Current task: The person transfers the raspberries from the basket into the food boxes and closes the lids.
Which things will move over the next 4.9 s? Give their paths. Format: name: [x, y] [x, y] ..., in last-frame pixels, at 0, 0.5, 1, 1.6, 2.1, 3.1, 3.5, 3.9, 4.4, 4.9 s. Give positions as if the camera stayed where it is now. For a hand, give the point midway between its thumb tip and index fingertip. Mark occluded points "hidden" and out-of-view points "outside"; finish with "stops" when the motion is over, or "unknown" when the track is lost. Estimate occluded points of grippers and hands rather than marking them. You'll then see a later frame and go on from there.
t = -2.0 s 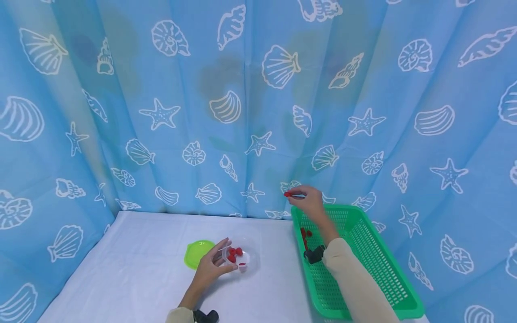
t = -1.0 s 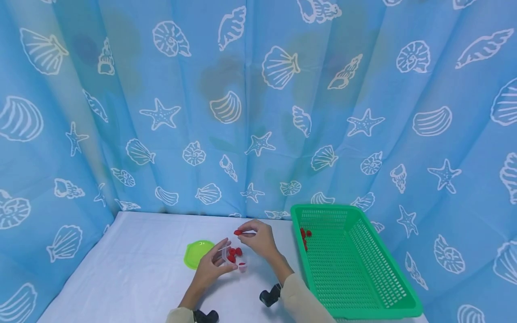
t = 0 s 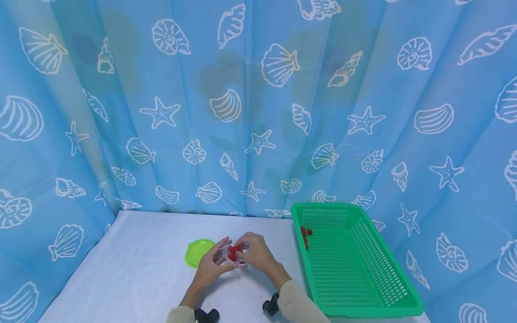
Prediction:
red raspberry: [240, 248] [244, 253] [248, 259] stops
red raspberry: [309, 231] [309, 231] [309, 231] [309, 231] [309, 228] [309, 221] [299, 195] [276, 187] [244, 208] [238, 237]
right hand: [239, 247] [239, 247] [263, 203] [305, 210] [309, 223] [309, 218] [299, 195] [277, 188] [246, 208] [240, 234]

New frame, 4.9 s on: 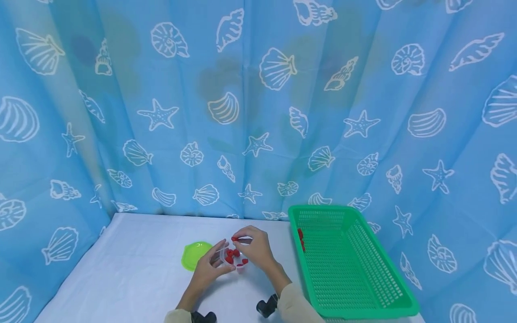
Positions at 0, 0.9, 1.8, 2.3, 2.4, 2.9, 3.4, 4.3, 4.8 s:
red raspberry: [235, 239] hidden [241, 259] stops
red raspberry: [300, 231] [300, 231] [300, 231] [300, 231] [300, 231] [300, 231] [300, 231] [292, 200] [266, 195]
right hand: [238, 236] [238, 251] [271, 194] [302, 210] [303, 216] [302, 229] [302, 229] [296, 198] [270, 194]

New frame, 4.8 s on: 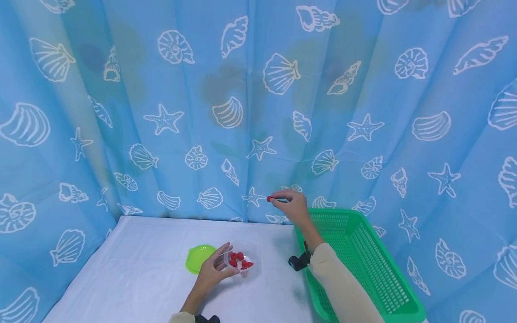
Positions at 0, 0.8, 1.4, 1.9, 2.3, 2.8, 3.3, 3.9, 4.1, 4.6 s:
red raspberry: [270, 198] [236, 236] [237, 253] hidden hidden hidden hidden hidden hidden hidden
red raspberry: [307, 240] [307, 240] [307, 240] [307, 240] [307, 240] [307, 240] [307, 240] [307, 240] [308, 240] [308, 219]
right hand: [274, 197] [242, 231] [242, 247] [241, 249] [250, 223] [292, 199] [309, 224] [310, 236] [310, 236] [309, 219]

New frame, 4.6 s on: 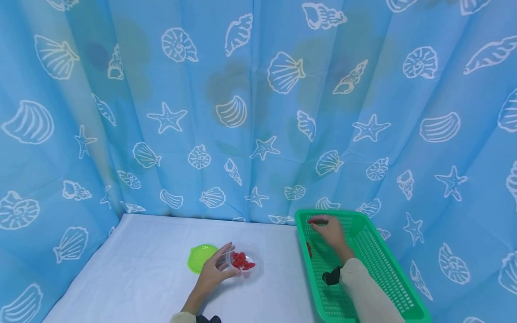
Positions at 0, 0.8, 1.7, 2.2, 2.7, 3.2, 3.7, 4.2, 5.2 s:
red raspberry: [311, 221] [272, 194] [243, 243] [242, 254] hidden hidden hidden hidden hidden
right hand: [312, 220] [274, 195] [246, 239] [246, 249] [244, 254] [252, 224] [299, 203] [311, 228] [309, 237]

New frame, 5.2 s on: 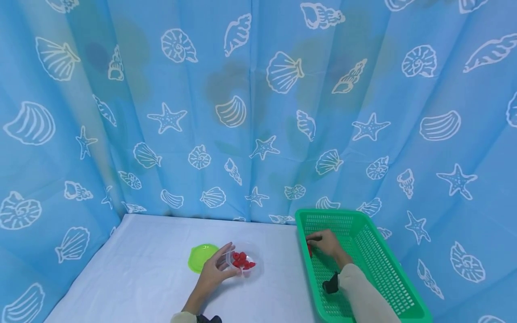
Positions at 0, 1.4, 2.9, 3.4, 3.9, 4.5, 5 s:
red raspberry: [309, 245] [311, 232] [256, 208] [246, 225] [242, 242] [241, 253] hidden
right hand: [309, 237] [313, 229] [258, 207] [250, 222] [246, 238] [245, 249] [242, 256]

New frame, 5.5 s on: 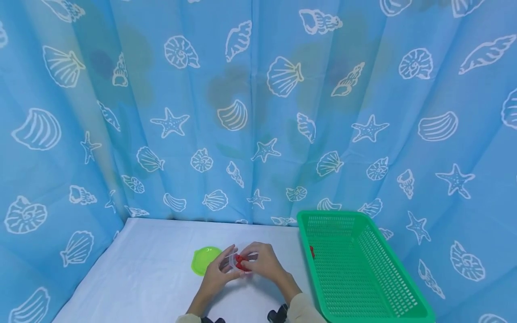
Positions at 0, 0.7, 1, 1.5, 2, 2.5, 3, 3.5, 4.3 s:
red raspberry: [312, 250] [312, 250] [312, 250] [312, 250] [312, 250] [312, 249] [312, 246] [312, 230] [273, 211]
right hand: [245, 255] [282, 204] [305, 208] [313, 231] [312, 241] [312, 244] [312, 241] [314, 228] [276, 209]

